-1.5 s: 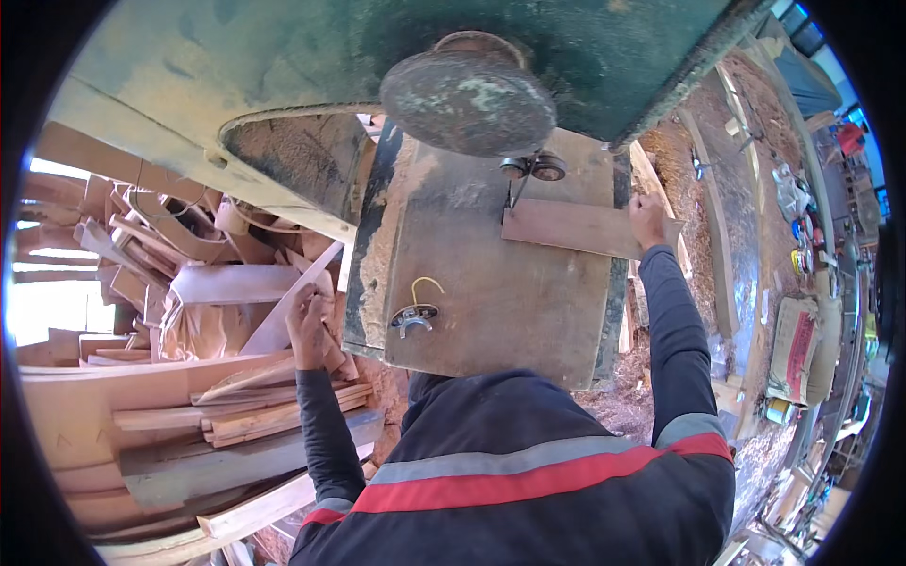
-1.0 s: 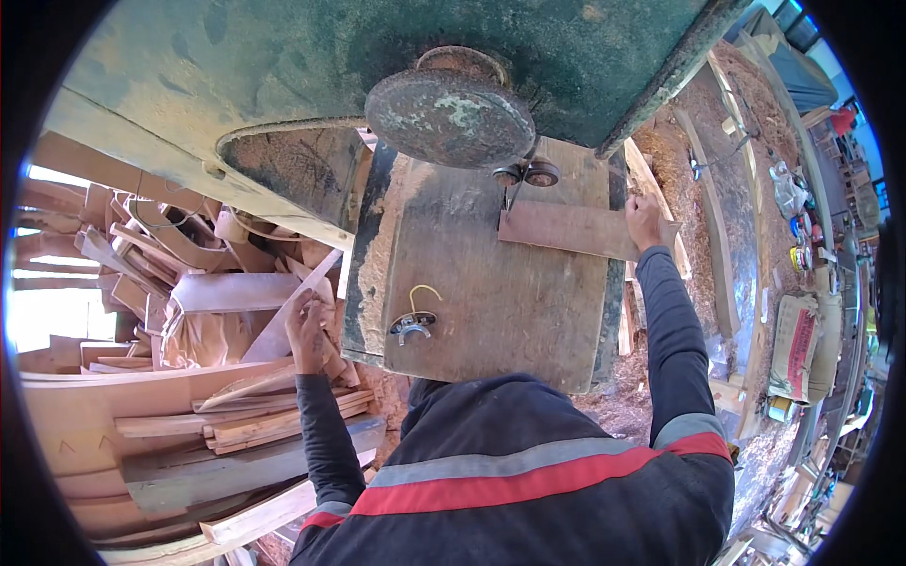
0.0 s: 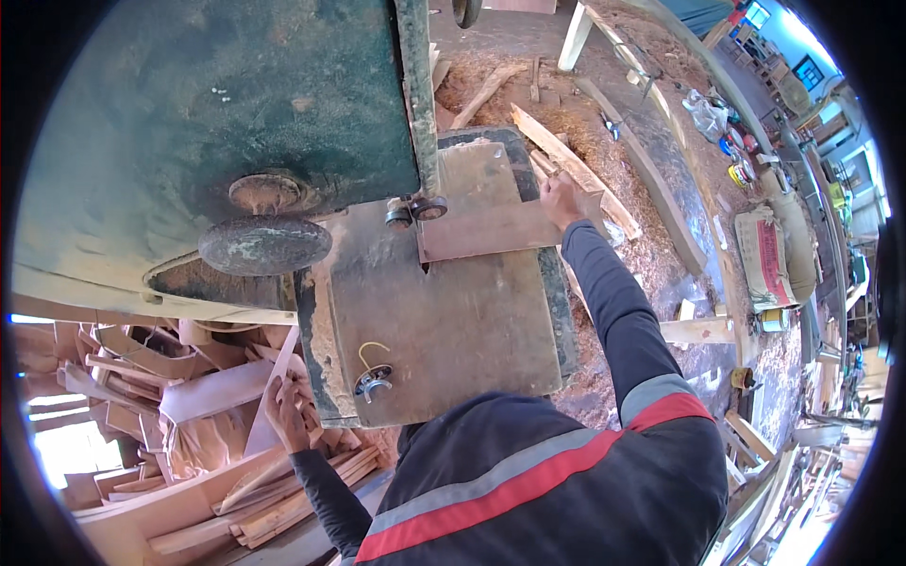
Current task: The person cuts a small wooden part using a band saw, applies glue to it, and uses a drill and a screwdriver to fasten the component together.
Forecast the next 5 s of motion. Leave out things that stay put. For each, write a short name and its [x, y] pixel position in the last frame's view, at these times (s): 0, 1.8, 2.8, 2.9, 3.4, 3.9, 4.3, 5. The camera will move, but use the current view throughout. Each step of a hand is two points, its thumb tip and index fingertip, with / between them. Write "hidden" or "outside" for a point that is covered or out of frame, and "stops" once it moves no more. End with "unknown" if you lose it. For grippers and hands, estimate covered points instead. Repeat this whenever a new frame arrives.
thin reddish-brown wooden board: [510, 228] [511, 367] [474, 368] stops
small wooden strip: hidden hidden [362, 275] [362, 275] [362, 275] [362, 275] [362, 275] [380, 327]
left hand: [288, 384]/[285, 377] [417, 237]/[429, 229] [327, 318]/[328, 317] [342, 352]/[334, 344] [226, 357]/[202, 348] [119, 305]/[97, 292] [122, 314]/[100, 304] [382, 387]/[365, 371]
right hand: [544, 180]/[548, 186] [572, 362]/[576, 374] [503, 334]/[505, 329] [479, 342]/[480, 338] [432, 344]/[443, 343] [429, 341]/[431, 331] [379, 304]/[376, 296] [392, 333]/[397, 324]

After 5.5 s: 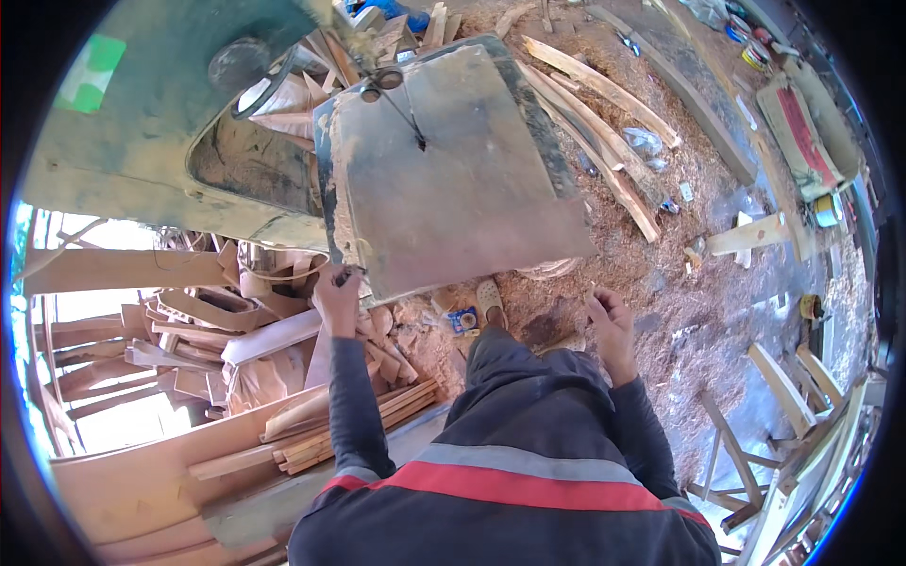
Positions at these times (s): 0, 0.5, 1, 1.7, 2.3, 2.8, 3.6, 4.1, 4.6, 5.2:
metal switch component with yellow wire: [348, 275] [680, 316] [799, 331] [844, 369] [876, 326] hidden hidden hidden hidden hidden
small wooden strip: [592, 293] [739, 353] [815, 351] [848, 368] [877, 324] hidden hidden hidden hidden hidden
left hand: [357, 275]/[347, 268] [663, 317]/[674, 296] [793, 330]/[797, 320] [844, 374]/[839, 373] [876, 314]/[873, 321] unknown
right hand: [591, 301]/[587, 295] [729, 356]/[728, 347] [807, 358]/[806, 353] [837, 375]/[838, 373] [870, 337]/[871, 333] unknown

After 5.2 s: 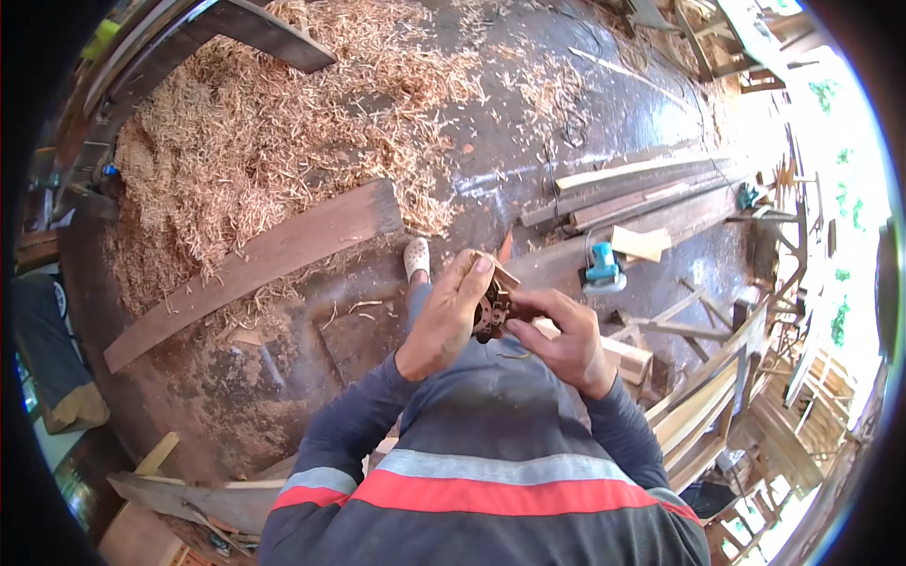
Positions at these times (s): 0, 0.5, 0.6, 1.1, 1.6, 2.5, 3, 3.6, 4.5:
metal switch component with yellow wire: [491, 310] [382, 152] [385, 148] [432, 14] outside hidden hidden outside outside
small wooden strip: [501, 273] [385, 131] [366, 109] [426, 7] outside hidden hidden hidden hidden
left hand: [484, 263]/[500, 276] [348, 111]/[389, 116] [320, 88]/[364, 91] [308, 24]/[312, 3] outside unknown
right hand: [514, 328]/[515, 297] [412, 185]/[416, 131] [407, 165]/[407, 111] [442, 26]/outside outside unknown

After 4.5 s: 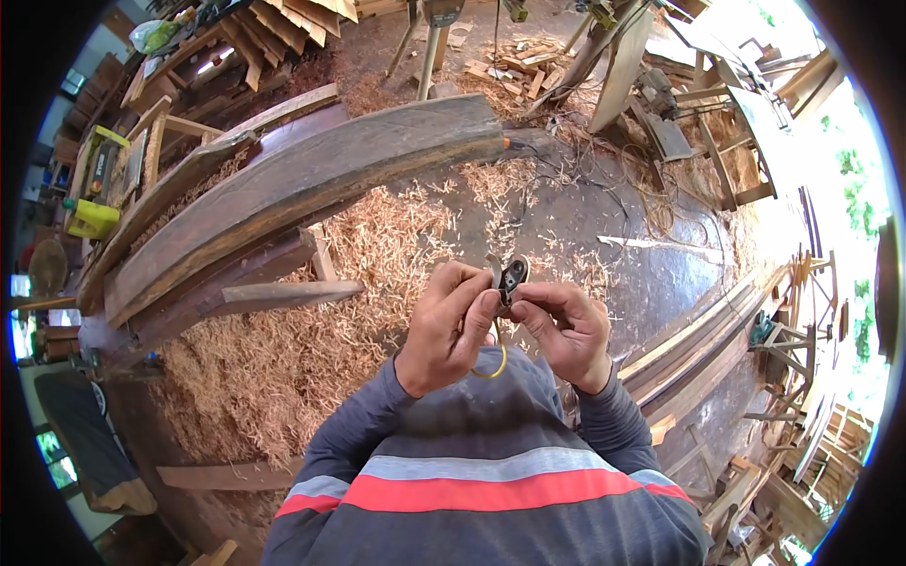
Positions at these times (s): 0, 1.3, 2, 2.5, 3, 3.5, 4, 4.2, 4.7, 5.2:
metal switch component with yellow wire: [510, 286] [500, 336] [514, 358] [496, 364] [484, 369] [500, 375] [508, 363] [513, 361] [523, 363] [504, 373]
small wooden strip: hidden hidden [527, 345] hidden hidden hidden [513, 369] [518, 369] [538, 344] [521, 358]
left hand: [491, 298]/[494, 276] [503, 366]/[498, 322] [508, 371]/[514, 342] [509, 387]/[493, 350] [495, 389]/[480, 365] [513, 396]/[500, 374] [496, 361]/[501, 371] [501, 361]/[506, 366] [521, 376]/[513, 363] [514, 392]/[497, 376]
right hand: [520, 310]/[522, 290] [530, 352]/[522, 341] [525, 368]/[519, 332] [520, 359]/[513, 328] [512, 376]/[512, 351] [520, 383]/[522, 373] [525, 363]/[523, 348] [531, 365]/[525, 348] [541, 369]/[538, 357] [525, 388]/[522, 377]

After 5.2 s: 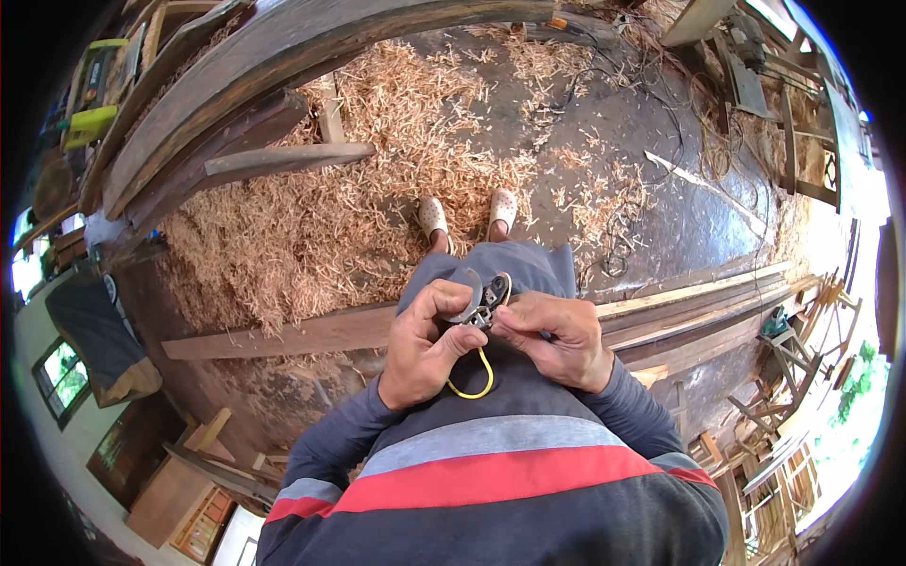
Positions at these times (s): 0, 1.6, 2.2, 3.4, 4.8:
metal switch component with yellow wire: [478, 304] [476, 300] [497, 322] [504, 352] [520, 345]
left hand: [484, 335]/[471, 304] [483, 334]/[470, 296] [497, 339]/[490, 305] [501, 375]/[499, 344] [535, 363]/[519, 287]
right hand: [502, 330]/[500, 316] [502, 312]/[511, 296] [525, 337]/[513, 284] [514, 374]/[529, 334] [541, 372]/[548, 332]

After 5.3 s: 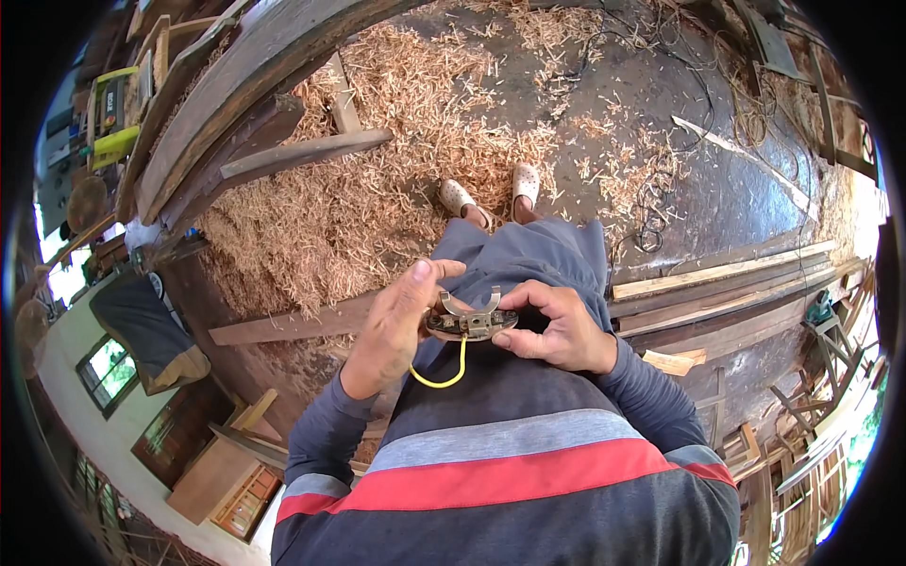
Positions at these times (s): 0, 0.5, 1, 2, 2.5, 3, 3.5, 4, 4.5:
metal switch component with yellow wire: [471, 321] [412, 273] [296, 254] [179, 155] [171, 166] [172, 273] [176, 336] [167, 354] [156, 346]
left hand: [418, 261]/[458, 271] [333, 311]/[401, 241] [296, 262]/[270, 234] [161, 172]/[186, 148] [154, 187]/[182, 155] [168, 293]/[174, 260] [180, 350]/[178, 337] [169, 363]/[169, 353] [156, 354]/[156, 343]
right hand: [499, 343]/[504, 310] [459, 284]/[457, 275] [321, 257]/[331, 255] [188, 183]/[179, 155] [181, 190]/[170, 169] [192, 254]/[182, 248] [202, 305]/[197, 303] [173, 314]/[174, 311] [138, 287]/[131, 276]

